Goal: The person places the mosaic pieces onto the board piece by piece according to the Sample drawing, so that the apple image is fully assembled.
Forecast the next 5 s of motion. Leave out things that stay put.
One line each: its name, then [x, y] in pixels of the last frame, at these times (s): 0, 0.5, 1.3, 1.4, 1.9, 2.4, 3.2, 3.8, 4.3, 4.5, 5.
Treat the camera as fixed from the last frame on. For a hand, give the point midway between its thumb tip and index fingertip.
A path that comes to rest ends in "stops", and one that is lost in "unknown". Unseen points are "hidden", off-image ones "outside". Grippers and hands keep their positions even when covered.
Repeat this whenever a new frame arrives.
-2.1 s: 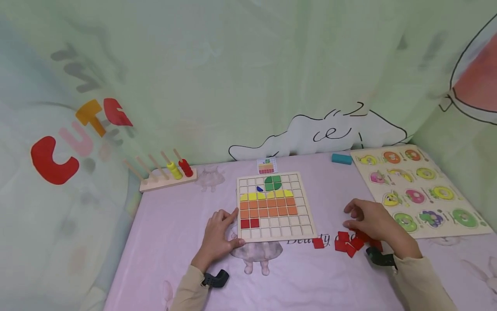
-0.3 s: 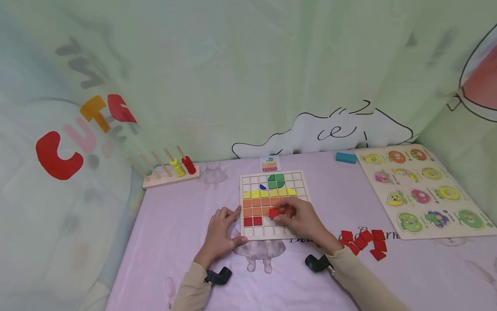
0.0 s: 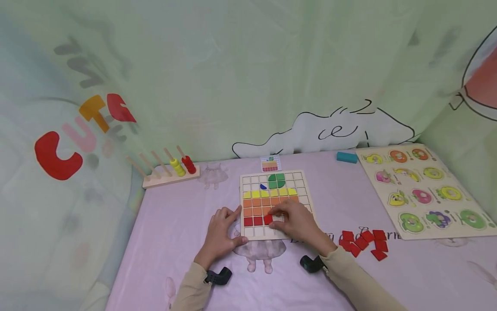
red square tile: [348, 236] [348, 236] [348, 236] [348, 235] [332, 215] [286, 214] [278, 220] stops
red square tile: [322, 243] [322, 243] [322, 243] [322, 243] [322, 243] [322, 243] [322, 243] [322, 243] [325, 239] [324, 230] [300, 209]
right hand: [281, 220] [280, 221] [358, 238] [357, 239] [340, 213] [299, 215] [291, 220] [325, 225] [335, 242] [331, 229] [312, 210]

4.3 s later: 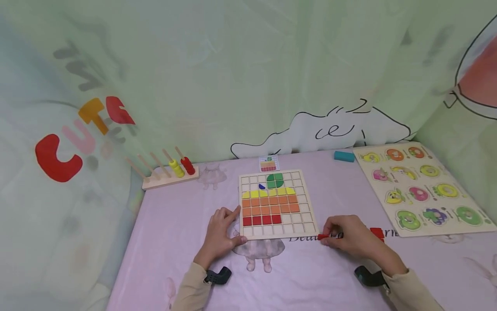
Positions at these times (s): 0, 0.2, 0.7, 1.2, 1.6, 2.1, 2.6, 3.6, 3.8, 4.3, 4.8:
red square tile: [323, 237] [322, 228] [298, 208] [286, 217] stops
red square tile: [342, 244] [342, 244] [342, 244] [342, 244] [342, 244] [342, 244] [342, 244] [327, 215] [313, 207] [296, 216] [296, 217]
right hand: [333, 240] [329, 227] [310, 208] [299, 217] [299, 215] [302, 213] [353, 238] [335, 212] [323, 208] [308, 215] [308, 217]

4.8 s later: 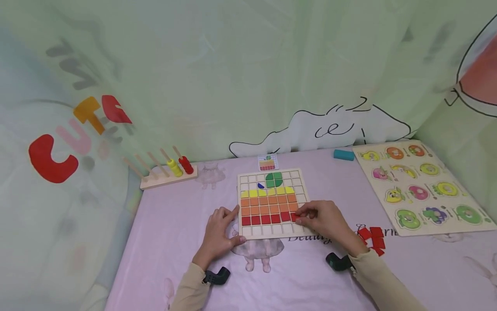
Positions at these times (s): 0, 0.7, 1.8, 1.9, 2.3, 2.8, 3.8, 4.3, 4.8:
red quarter-circle tile: hidden hidden [343, 224] [340, 221] [330, 204] [315, 200] [272, 207] [250, 225] [247, 228]
right hand: [307, 217] [309, 214] [356, 227] [354, 223] [342, 204] [326, 195] [284, 207] [261, 226] [258, 228]

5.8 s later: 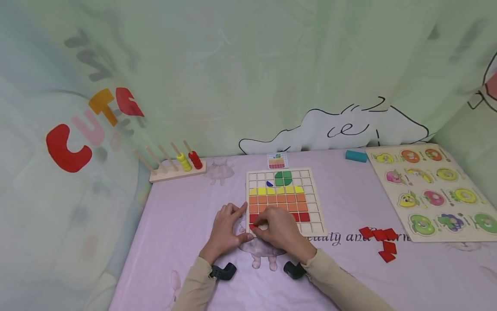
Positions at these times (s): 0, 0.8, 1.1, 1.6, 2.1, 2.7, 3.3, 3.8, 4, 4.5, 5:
red square tile: [367, 232] [367, 232] [367, 232] [357, 228] [308, 209] [265, 226] stops
right hand: [265, 227] [334, 215] [373, 228] [365, 225] [320, 209] [277, 227] [277, 228] [277, 229] [276, 229] [282, 225] [370, 224]

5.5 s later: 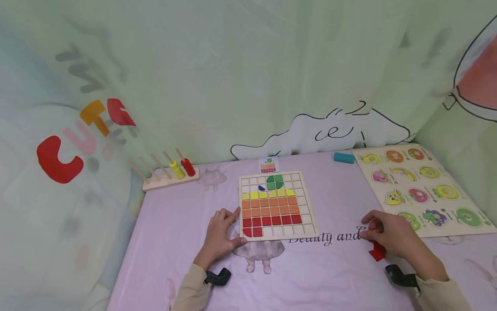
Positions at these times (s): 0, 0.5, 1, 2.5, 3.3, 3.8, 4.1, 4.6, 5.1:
red square tile: [367, 227] [357, 216] [333, 209] [267, 230] stops
red quarter-circle tile: [377, 255] [377, 255] [377, 255] [377, 255] [377, 255] [371, 249] [353, 232] [345, 229] [345, 229]
red square tile: [379, 247] [379, 247] [379, 247] [379, 247] [380, 244] [380, 243] [379, 242] [376, 240] [352, 239]
right hand: [372, 230] [363, 215] [342, 207] [280, 230] [342, 228] [380, 243] [368, 234] [378, 233] [374, 233]

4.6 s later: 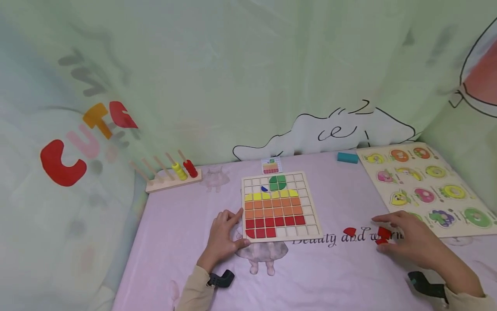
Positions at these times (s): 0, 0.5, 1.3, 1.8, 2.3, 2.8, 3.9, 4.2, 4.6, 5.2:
red square tile: [384, 233] [374, 234] [348, 206] [298, 214] [282, 225] [281, 230] stops
red square tile: [381, 241] [357, 240] stops
right hand: [383, 234] [378, 233] [357, 206] [311, 215] [295, 225] [294, 227] [293, 229] [292, 231] [293, 231] [341, 220]

